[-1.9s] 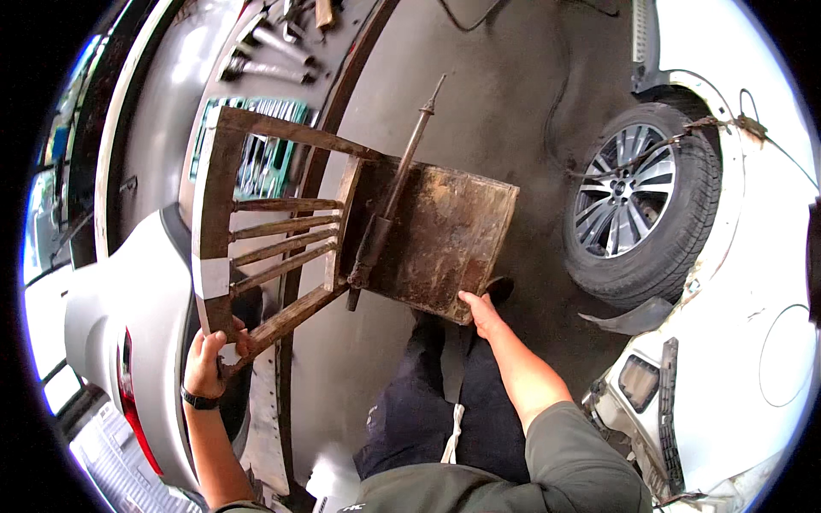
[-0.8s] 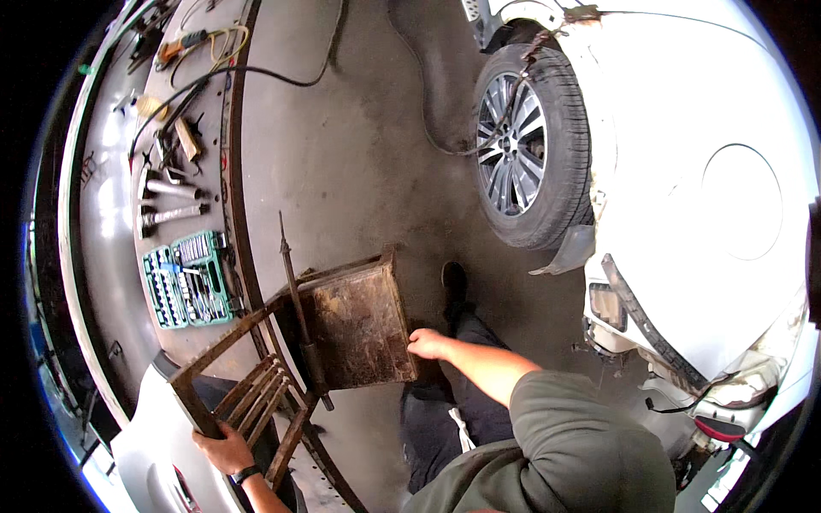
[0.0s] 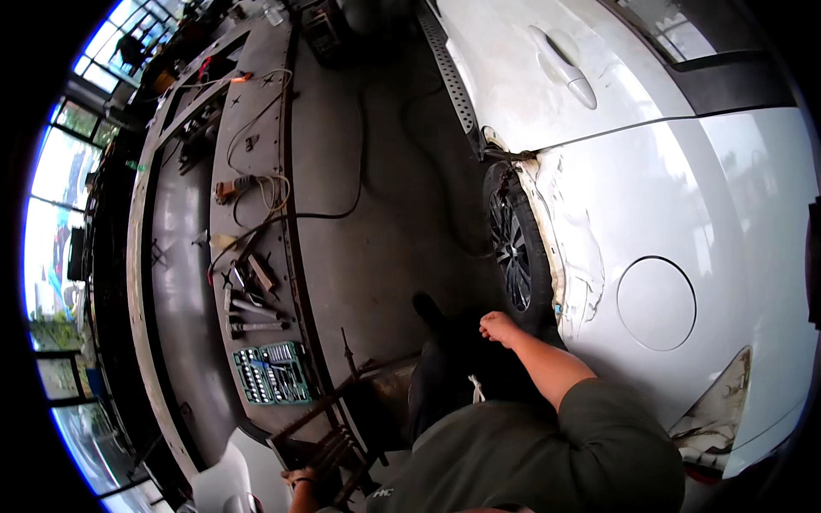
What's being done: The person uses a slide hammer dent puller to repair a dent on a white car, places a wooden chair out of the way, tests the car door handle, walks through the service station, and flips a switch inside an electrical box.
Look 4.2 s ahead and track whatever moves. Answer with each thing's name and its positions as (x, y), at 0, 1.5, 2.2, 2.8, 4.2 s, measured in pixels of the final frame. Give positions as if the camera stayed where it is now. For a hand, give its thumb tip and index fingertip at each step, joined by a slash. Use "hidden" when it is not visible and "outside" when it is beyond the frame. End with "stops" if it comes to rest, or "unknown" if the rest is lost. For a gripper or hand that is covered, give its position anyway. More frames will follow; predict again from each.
wooden chair: (359, 417) (388, 424) stops
slide hammer dent puller: (363, 400) hidden (374, 426) stops
white rear car door: (564, 58) (564, 58) (564, 58) (567, 44) (544, 39)
left hand: (304, 465)/(290, 471) (329, 166)/(328, 169) (426, 118)/(432, 119) (556, 92)/(578, 77) (471, 95)/(489, 80)
right hand: (480, 323)/(479, 324) (492, 173)/(491, 188) (497, 170)/(497, 186) (495, 162)/(494, 180) (447, 210)/(450, 217)

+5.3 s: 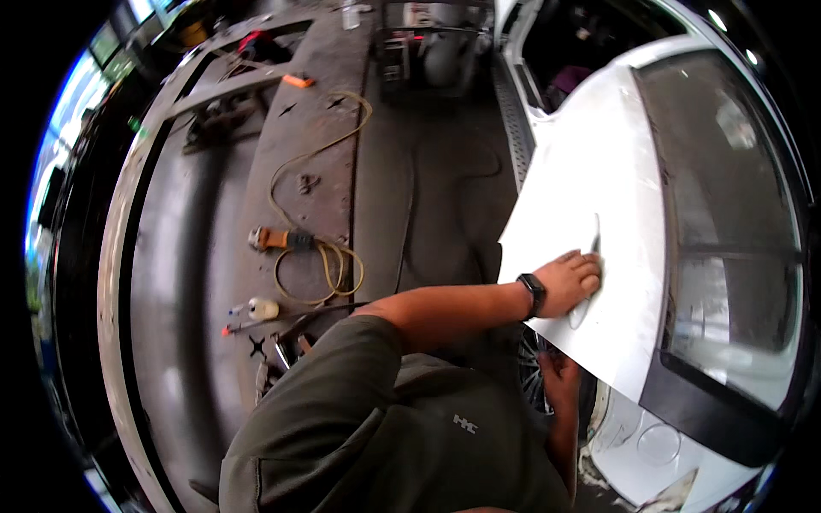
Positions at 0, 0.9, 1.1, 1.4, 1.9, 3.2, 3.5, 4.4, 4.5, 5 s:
white rear car door: (622, 231) (651, 272) (656, 277) (656, 263) (673, 268) (692, 280) (692, 280) hidden hidden hidden
left hand: (579, 296)/(597, 281) (557, 293)/(586, 267) (558, 293)/(586, 273) (564, 278)/(591, 268) (595, 288)/(617, 280) (599, 346)/(609, 352) (534, 392)/(540, 400) outside/(517, 512) outside/(524, 512) outside
right hand: (544, 357)/(549, 347) (556, 350)/(553, 346) (547, 354)/(544, 350) (535, 366)/(531, 362) (505, 438)/(500, 435) (408, 436)/(402, 433) (401, 442)/(395, 438) outside/(449, 509) outside outside

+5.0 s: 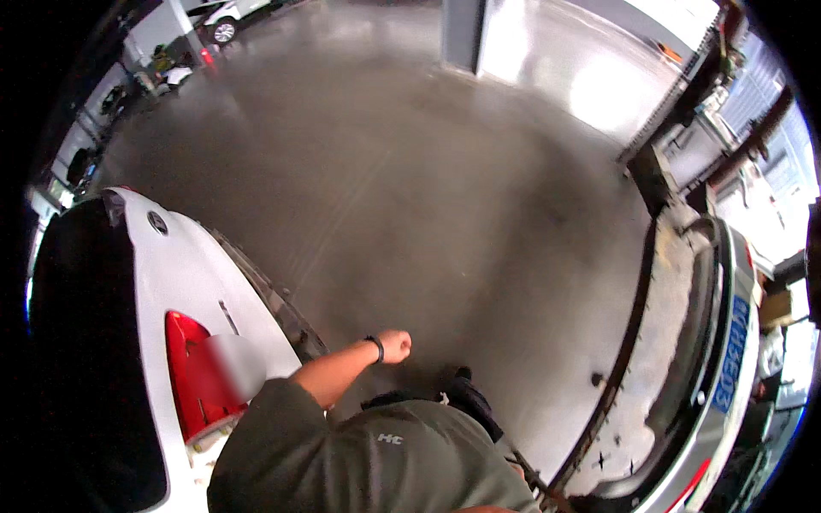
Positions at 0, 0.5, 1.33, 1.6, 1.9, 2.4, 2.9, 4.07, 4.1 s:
left hand: (406, 350)/(406, 347) (322, 313)/(320, 323) (261, 213)/(262, 219) (239, 211)/(243, 214) (207, 207)/(209, 211) (169, 215)/(171, 218) (158, 247)/(162, 252) (113, 335)/(116, 335) (111, 341)/(114, 341)
right hand: (501, 460)/(498, 462) (501, 215)/(499, 217) (358, 131)/(358, 128) (283, 110)/(283, 109) (234, 127)/(235, 127) (215, 144)/(217, 141) (134, 197)/(136, 197) (96, 303)/(97, 303) (96, 304)/(97, 305)

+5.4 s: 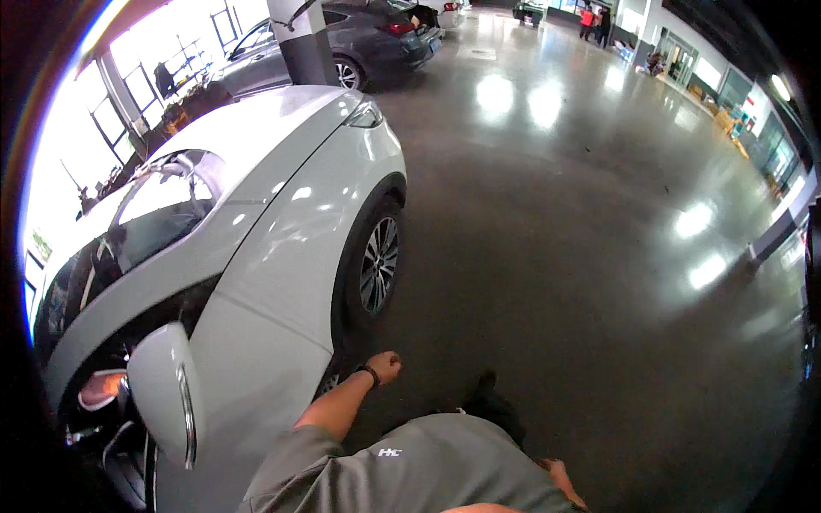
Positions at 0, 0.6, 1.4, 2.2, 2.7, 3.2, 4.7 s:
left hand: (399, 366)/(397, 367) (383, 291)/(379, 299) (413, 131)/(412, 137) (367, 105)/(365, 111) (358, 82)/(358, 87) (338, 81)/(336, 85) (238, 107)/(239, 110)
right hand: (537, 466)/(536, 460) (540, 227)/(538, 230) (509, 169)/(510, 172) (455, 89)/(455, 96) (410, 66)/(411, 69) (387, 60)/(389, 61) (276, 80)/(278, 81)

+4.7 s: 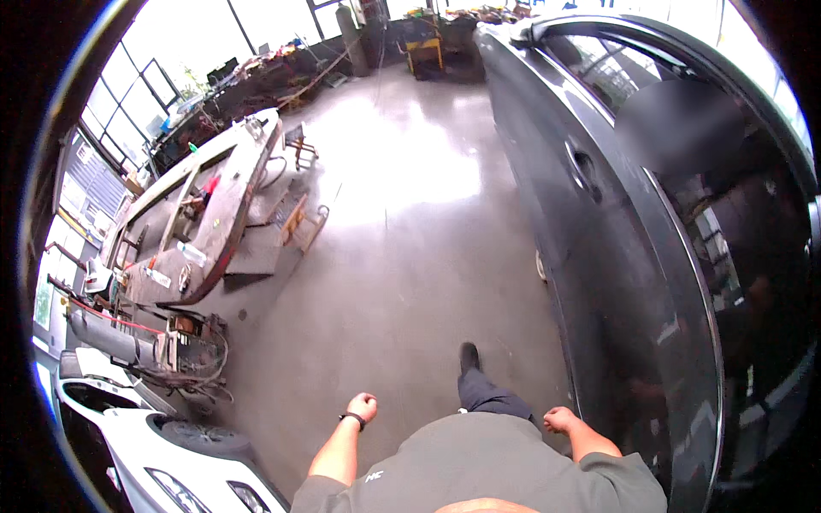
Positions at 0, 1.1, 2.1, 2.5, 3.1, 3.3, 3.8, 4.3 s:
left hand: (372, 401)/(374, 400) (355, 148)/(356, 151) (367, 77)/(367, 80) (361, 80)/(360, 85) (365, 47)/(366, 49) (365, 39)/(366, 40) (361, 9)/(360, 6) (365, 4)/(366, 3)
right hand: (544, 418)/(543, 419) (473, 186)/(474, 190) (436, 91)/(437, 94) (416, 48)/(417, 51) (400, 36)/(401, 38) (383, 24)/(384, 25) (364, 17)/(363, 15) (375, 8)/(374, 9)

